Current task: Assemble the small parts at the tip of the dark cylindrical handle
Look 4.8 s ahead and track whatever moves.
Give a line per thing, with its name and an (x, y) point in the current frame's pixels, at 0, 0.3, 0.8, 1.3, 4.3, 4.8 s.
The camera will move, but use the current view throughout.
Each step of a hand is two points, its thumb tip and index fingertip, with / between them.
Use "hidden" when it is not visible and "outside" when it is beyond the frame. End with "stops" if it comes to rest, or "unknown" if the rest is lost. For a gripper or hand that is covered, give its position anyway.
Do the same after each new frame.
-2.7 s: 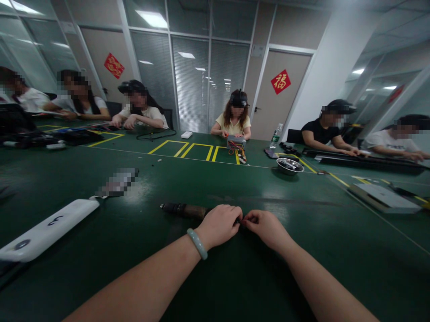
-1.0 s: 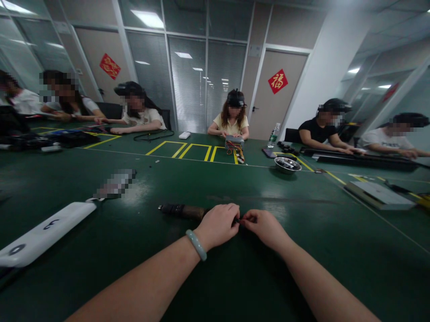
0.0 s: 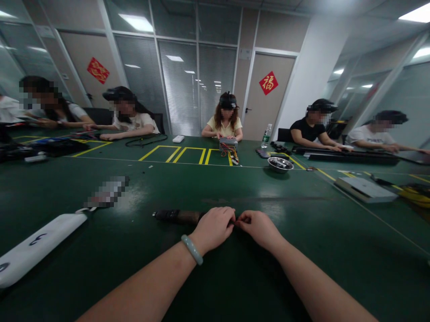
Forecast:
dark cylindrical corded electric screwdriver: (193, 218) (194, 218) (194, 218) (194, 218) (348, 213) (348, 215)
right hand: (239, 223)/(239, 226) (239, 222)/(239, 226) (238, 223)/(238, 225) (241, 221)/(239, 223) (359, 225)/(377, 230) (361, 227)/(380, 231)

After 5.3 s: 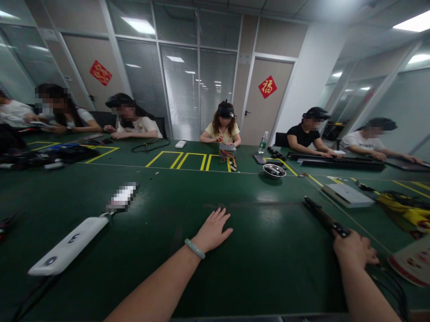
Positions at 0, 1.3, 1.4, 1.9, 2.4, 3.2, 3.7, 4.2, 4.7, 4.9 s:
dark cylindrical corded electric screwdriver: (327, 218) (208, 218) (207, 218) (205, 218) (200, 215) stops
left hand: (232, 230)/(231, 215) (229, 227)/(233, 209) (230, 226)/(233, 209) (232, 226)/(231, 213) (224, 222)/(223, 210) (231, 222)/(232, 217) (230, 221)/(231, 220) stops
right hand: (337, 228)/(347, 230) (249, 231)/(251, 216) (260, 239)/(263, 227) (266, 215)/(265, 216) (252, 208)/(252, 213) (244, 219)/(240, 217) (241, 220)/(239, 221) stops

